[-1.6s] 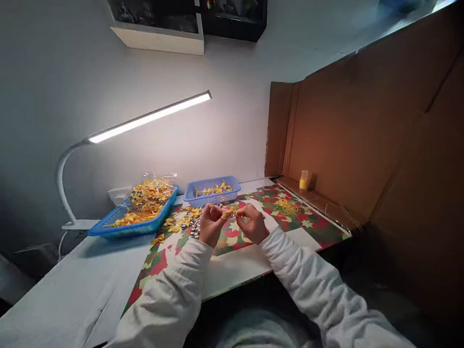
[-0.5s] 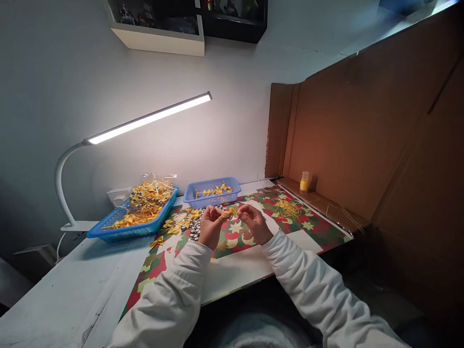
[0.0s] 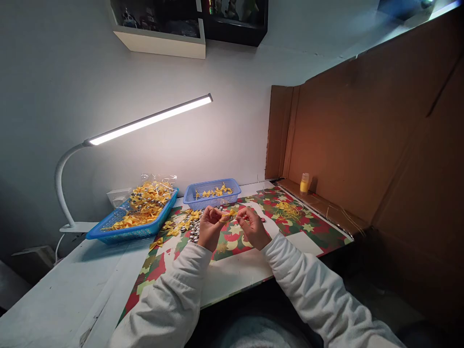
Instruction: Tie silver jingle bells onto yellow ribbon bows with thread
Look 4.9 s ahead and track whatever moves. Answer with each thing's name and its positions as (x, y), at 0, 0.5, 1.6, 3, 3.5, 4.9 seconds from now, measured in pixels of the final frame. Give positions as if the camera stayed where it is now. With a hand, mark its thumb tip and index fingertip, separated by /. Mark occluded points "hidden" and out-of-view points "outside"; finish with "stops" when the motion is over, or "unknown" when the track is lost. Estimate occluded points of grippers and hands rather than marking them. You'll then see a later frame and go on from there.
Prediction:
left hand: (230, 215)/(213, 220) (230, 215)/(214, 219) (230, 215)/(213, 220) (230, 215)/(215, 219) (231, 215)/(215, 220) (227, 211)/(224, 216)

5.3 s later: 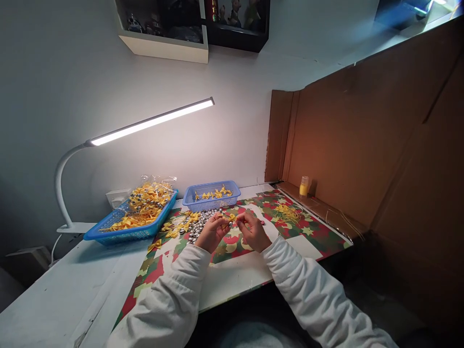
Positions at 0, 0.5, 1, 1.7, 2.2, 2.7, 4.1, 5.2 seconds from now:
left hand: (224, 211)/(227, 213) (229, 221)/(215, 220) (229, 220)/(215, 219) (233, 220)/(216, 221) (232, 219)/(215, 221) (229, 215)/(220, 219) (224, 211)/(227, 211) (224, 212)/(226, 212)

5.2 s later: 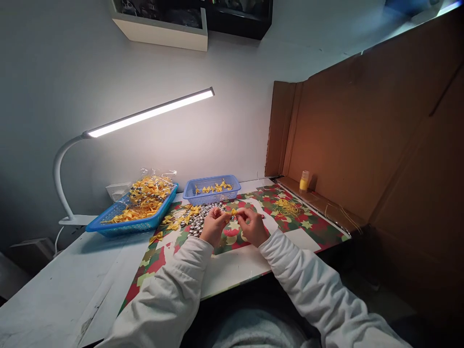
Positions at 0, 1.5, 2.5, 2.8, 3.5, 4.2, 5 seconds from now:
right hand: (238, 216)/(235, 218) (246, 206)/(242, 210) (237, 214)/(233, 214) (241, 213)/(237, 212) (239, 217)/(239, 220) stops

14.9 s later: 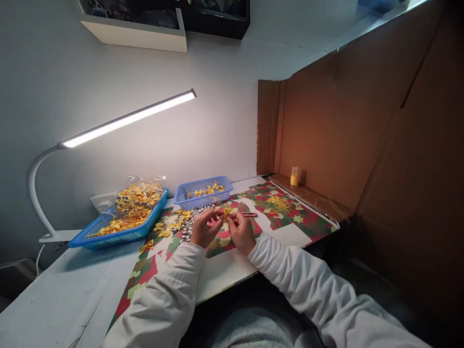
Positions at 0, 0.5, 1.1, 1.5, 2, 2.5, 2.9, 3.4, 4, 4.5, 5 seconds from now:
right hand: (227, 218)/(228, 222) (228, 218)/(228, 223) (228, 222)/(230, 221) (228, 221)/(231, 222) (229, 221)/(231, 222) (229, 219)/(232, 221) (229, 217)/(231, 217) (228, 218)/(228, 221) (228, 218)/(227, 221) (226, 218)/(227, 221) (237, 208)/(235, 210)

